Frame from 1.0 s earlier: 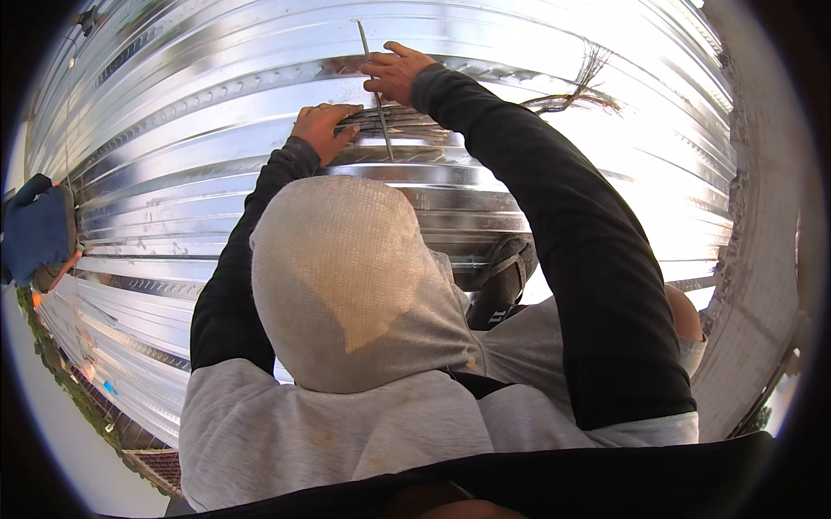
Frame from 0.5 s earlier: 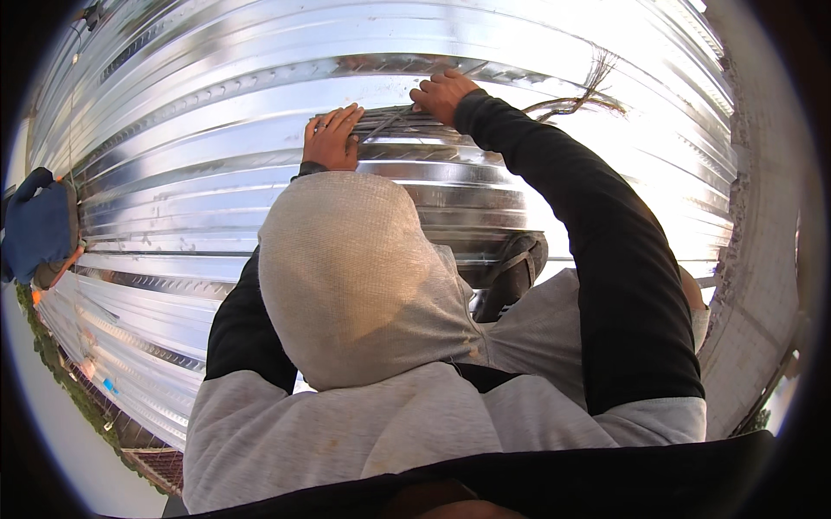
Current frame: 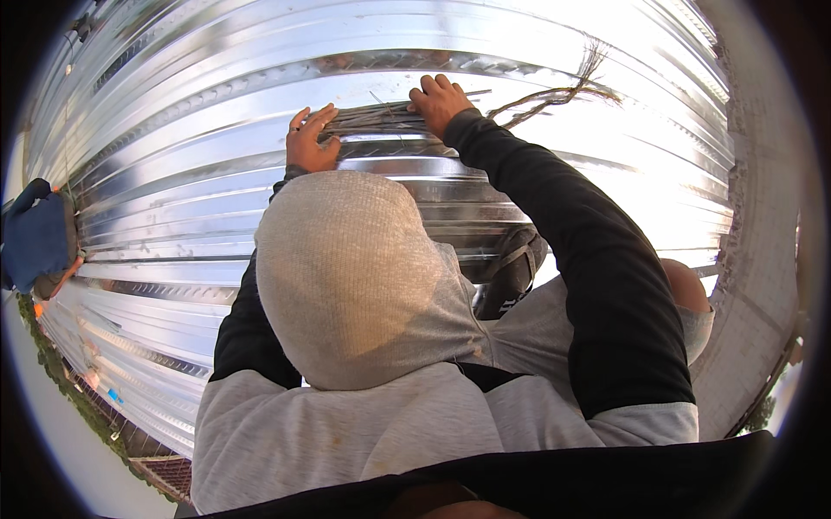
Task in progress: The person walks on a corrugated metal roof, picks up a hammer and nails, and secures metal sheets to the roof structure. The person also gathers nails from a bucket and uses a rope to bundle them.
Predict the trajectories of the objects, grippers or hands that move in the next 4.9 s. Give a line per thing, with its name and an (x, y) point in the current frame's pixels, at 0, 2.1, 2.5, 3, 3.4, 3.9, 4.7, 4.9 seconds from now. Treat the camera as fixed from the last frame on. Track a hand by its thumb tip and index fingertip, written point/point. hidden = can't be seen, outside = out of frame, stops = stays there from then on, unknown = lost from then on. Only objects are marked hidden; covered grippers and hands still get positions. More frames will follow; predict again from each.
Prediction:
single pointed metal rod: (435, 100) (358, 94) (362, 101) (359, 96) (369, 74) (413, 87) (377, 116) (377, 106)
left hand: (333, 136)/(335, 111) (368, 93)/(350, 99) (390, 118)/(371, 115) (384, 107)/(344, 93) (399, 110)/(374, 101) (395, 122)/(401, 97) (355, 109)/(344, 112) (370, 132)/(354, 124)
right hand: (418, 110)/(417, 99) (422, 131)/(417, 125) (422, 135)/(420, 133) (430, 125)/(431, 123) (397, 140)/(415, 127) (388, 165)/(394, 158) (387, 174)/(394, 168) (348, 184)/(357, 175)

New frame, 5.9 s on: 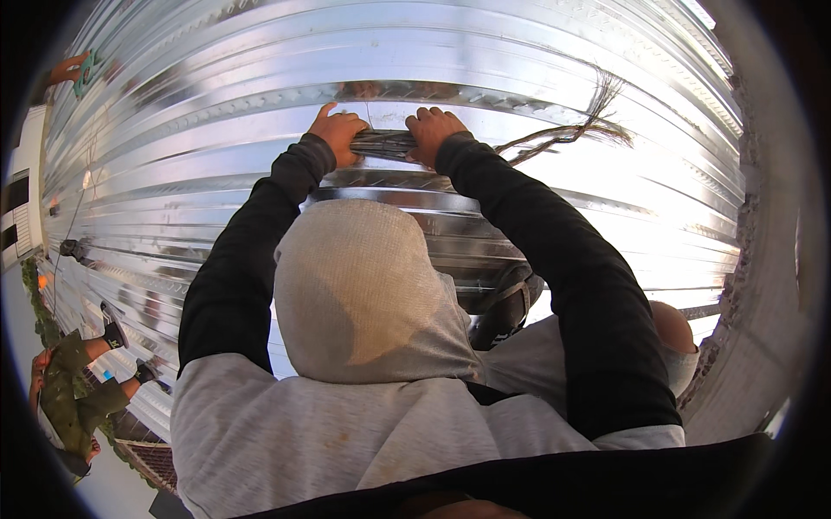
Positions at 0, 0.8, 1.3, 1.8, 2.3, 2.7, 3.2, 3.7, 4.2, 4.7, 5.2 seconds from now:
bundle of short metal rods: (384, 144) (387, 144) (392, 147) (400, 146) (396, 147) (385, 146) (388, 144) (392, 149) (401, 148) (398, 144) (384, 150)
single pointed metal rod: hidden hidden (369, 117) (385, 123) (404, 130) (397, 141) (382, 141) (381, 145) (383, 138) (362, 151) (340, 164)
left hand: (361, 158)/(365, 131) (368, 150)/(372, 116) (375, 120)/(357, 110) (416, 143)/(423, 129) (354, 161)/(361, 120) (330, 170)/(332, 126) (347, 157)/(332, 129) (344, 168)/(329, 142) (376, 160)/(379, 135) (367, 151)/(381, 135) (283, 194)/(280, 180)
right hand: (413, 152)/(416, 127) (414, 155)/(416, 151) (403, 170)/(407, 166) (334, 183)/(334, 182) (417, 94)/(398, 89) (443, 145)/(441, 130) (422, 163)/(428, 149) (375, 177)/(388, 175) (346, 175)/(356, 174) (375, 160)/(384, 137) (393, 169)/(380, 136)

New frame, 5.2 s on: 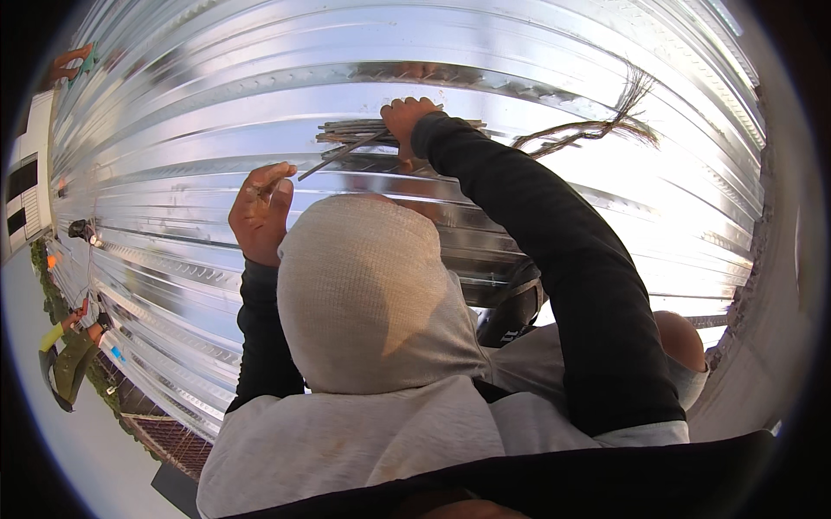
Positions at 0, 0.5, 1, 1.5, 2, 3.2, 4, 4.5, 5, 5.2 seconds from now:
bundle of short metal rods: (400, 134) (459, 98) (666, 257) (765, 166) hidden (39, 203) (49, 289) (57, 317) (63, 335) (69, 343)
single pointed metal rod: (353, 147) (417, 54) hidden hidden hidden hidden hidden hidden hidden hidden
left hand: (290, 183)/(286, 167) (221, 240)/(223, 230) (336, 485)/(339, 483) (259, 504)/(272, 498) (183, 503)/(196, 496) (122, 407)/(128, 404) (125, 420)/(128, 418) (121, 416)/(124, 414) (123, 402)/(126, 401) (133, 421)/(134, 419)
right hand: (410, 154)/(396, 118) (476, 119)/(459, 116) (647, 266)/(653, 262) (722, 229)/(728, 209) unknown

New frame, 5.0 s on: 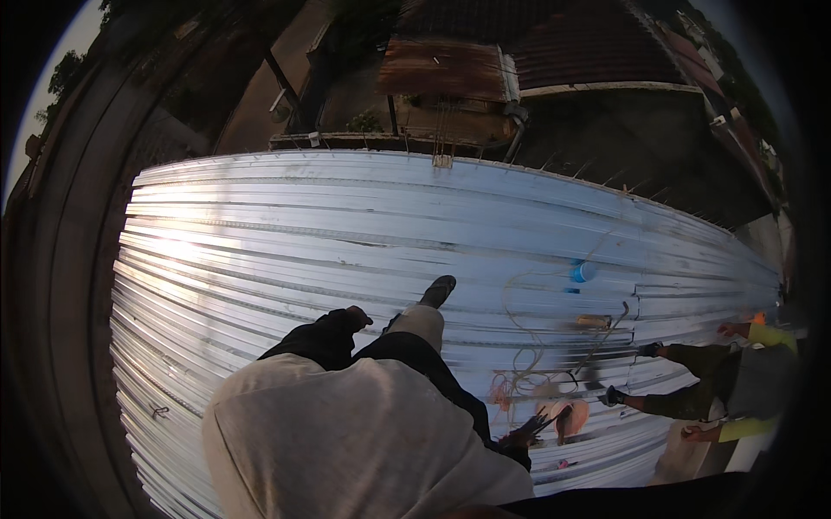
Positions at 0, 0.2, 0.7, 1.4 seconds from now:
bundle of short metal rods: (526, 432) (517, 418) (510, 428) (502, 441)
left hand: (370, 324)/(369, 324) (399, 268)/(396, 270) (461, 214)/(460, 214) (541, 254)/(535, 253)
right hand: (511, 423)/(509, 425) (511, 418)/(508, 420) (469, 420)/(464, 421) (499, 429)/(493, 429)

